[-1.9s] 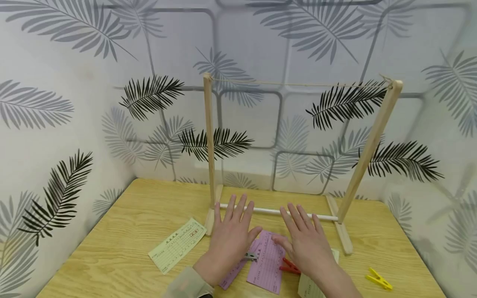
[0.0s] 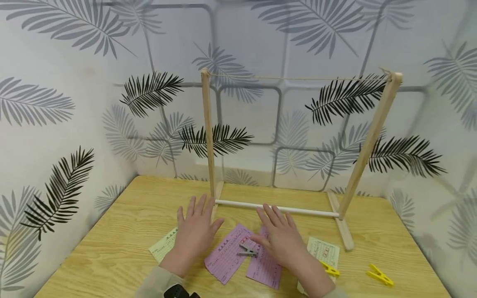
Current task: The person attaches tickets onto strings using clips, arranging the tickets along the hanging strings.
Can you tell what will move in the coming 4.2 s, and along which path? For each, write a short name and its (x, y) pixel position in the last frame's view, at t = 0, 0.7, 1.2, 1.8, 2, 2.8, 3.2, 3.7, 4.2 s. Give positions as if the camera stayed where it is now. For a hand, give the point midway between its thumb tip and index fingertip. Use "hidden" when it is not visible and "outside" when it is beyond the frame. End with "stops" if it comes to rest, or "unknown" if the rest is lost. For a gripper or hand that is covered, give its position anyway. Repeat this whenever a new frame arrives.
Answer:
pale yellow ticket: (168, 244) (168, 244) (168, 244) (168, 244) (190, 222) (182, 230) (182, 222) stops
left hand: (221, 204) (199, 203) (194, 209) (191, 219) (190, 221) (188, 225) (187, 218) (187, 213) (184, 211)
right hand: (255, 216) (246, 224) (244, 231) unknown

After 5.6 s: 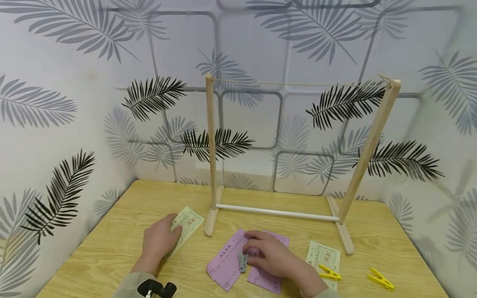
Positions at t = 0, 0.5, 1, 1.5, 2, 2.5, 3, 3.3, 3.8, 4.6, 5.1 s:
pale yellow ticket: (183, 228) (184, 228) (181, 229) (183, 221) (185, 211) (186, 206) (193, 198) (200, 189) (219, 172) (232, 147) (235, 138)
gray clothespin: (243, 261) (242, 257) (242, 256) (241, 247) (244, 237) (247, 232) (257, 206) (264, 183) (266, 137) (255, 90) (242, 79)
left hand: (184, 214) (184, 214) (180, 211) (181, 205) (182, 197) (183, 193) (189, 185) (196, 177) (211, 163) (221, 139) (225, 130)
right hand: (245, 248) (246, 246) (245, 245) (245, 235) (248, 227) (249, 219) (258, 197) (264, 174) (267, 131) (255, 86) (243, 74)

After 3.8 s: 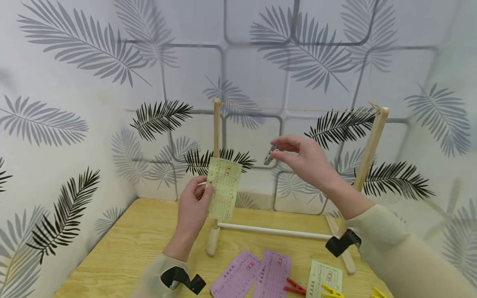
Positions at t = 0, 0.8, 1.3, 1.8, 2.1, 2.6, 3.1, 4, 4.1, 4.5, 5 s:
pale yellow ticket: (223, 189) (235, 165) (239, 155) (239, 148) (238, 146) (237, 143) (237, 143) (236, 143) (237, 143) (235, 143) (235, 139)
gray clothespin: (270, 155) (259, 113) (247, 102) (241, 101) (242, 102) (240, 107) stops
left hand: (215, 179) (226, 156) (229, 148) (229, 142) (227, 140) (227, 137) (227, 137) (227, 137) (227, 138) (224, 142) (222, 154)
right hand: (270, 150) (259, 109) (247, 97) (241, 96) (240, 95) (238, 99) (237, 102) (237, 103) (237, 103) (243, 105) (254, 109)

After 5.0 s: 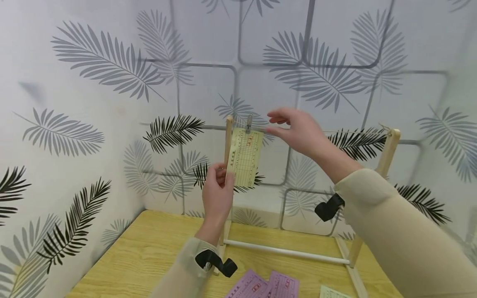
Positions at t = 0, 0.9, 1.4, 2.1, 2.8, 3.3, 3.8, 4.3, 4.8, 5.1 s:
pink ticket: (249, 286) (249, 286) (249, 286) (249, 286) (249, 286) (249, 286) (249, 286) (249, 286) (256, 294) (256, 295)
left hand: (231, 167) (229, 198) (236, 217) (248, 240) (254, 261) (253, 266) (253, 271) stops
right hand: (265, 125) (283, 190) (290, 225) (297, 250) (300, 268) (298, 278) (299, 286) (298, 289) (299, 293) (299, 294)

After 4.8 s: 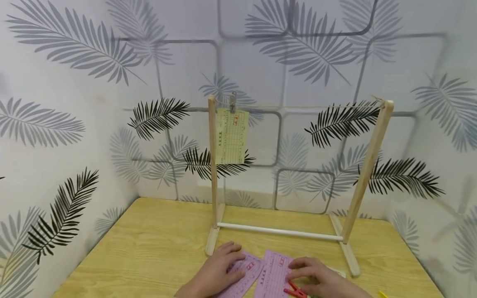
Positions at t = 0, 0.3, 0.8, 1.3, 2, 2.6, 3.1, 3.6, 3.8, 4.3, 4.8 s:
pink ticket: (244, 276) (243, 277) (243, 277) (240, 277) (239, 264) (236, 261) (237, 260) (235, 252) (236, 249) (242, 238) (248, 224)
red clothespin: (295, 291) (295, 291) (293, 291) (293, 291) (291, 281) (294, 273) (294, 267) (295, 255) (297, 249) (301, 228) (302, 195)
left hand: (247, 256) (246, 255) (247, 253) (242, 246) (241, 239) (235, 230) (236, 229) (234, 223) (234, 220) (239, 209) (244, 196)
right hand: (291, 272) (291, 273) (295, 277) (296, 276) (294, 270) (294, 260) (292, 249) (293, 241) (294, 235) (298, 217) (299, 186)

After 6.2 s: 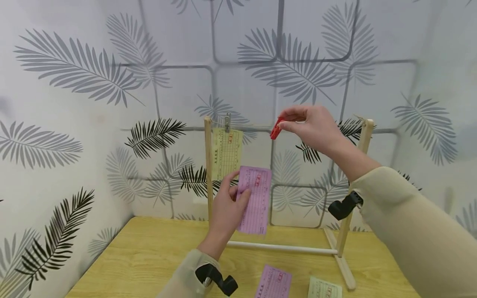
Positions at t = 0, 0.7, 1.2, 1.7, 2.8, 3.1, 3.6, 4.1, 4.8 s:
pink ticket: (253, 200) (256, 188) (257, 180) (260, 171) (260, 166) stops
red clothespin: (277, 128) (270, 116) (267, 118) (266, 124) (262, 131) stops
left hand: (247, 177) (249, 166) (249, 160) (252, 152) (251, 146) (251, 147) (251, 149) (248, 153) (244, 162)
right hand: (278, 126) (271, 113) (267, 114) (265, 118) (261, 124) (261, 124) (263, 122) (271, 123) (288, 145)

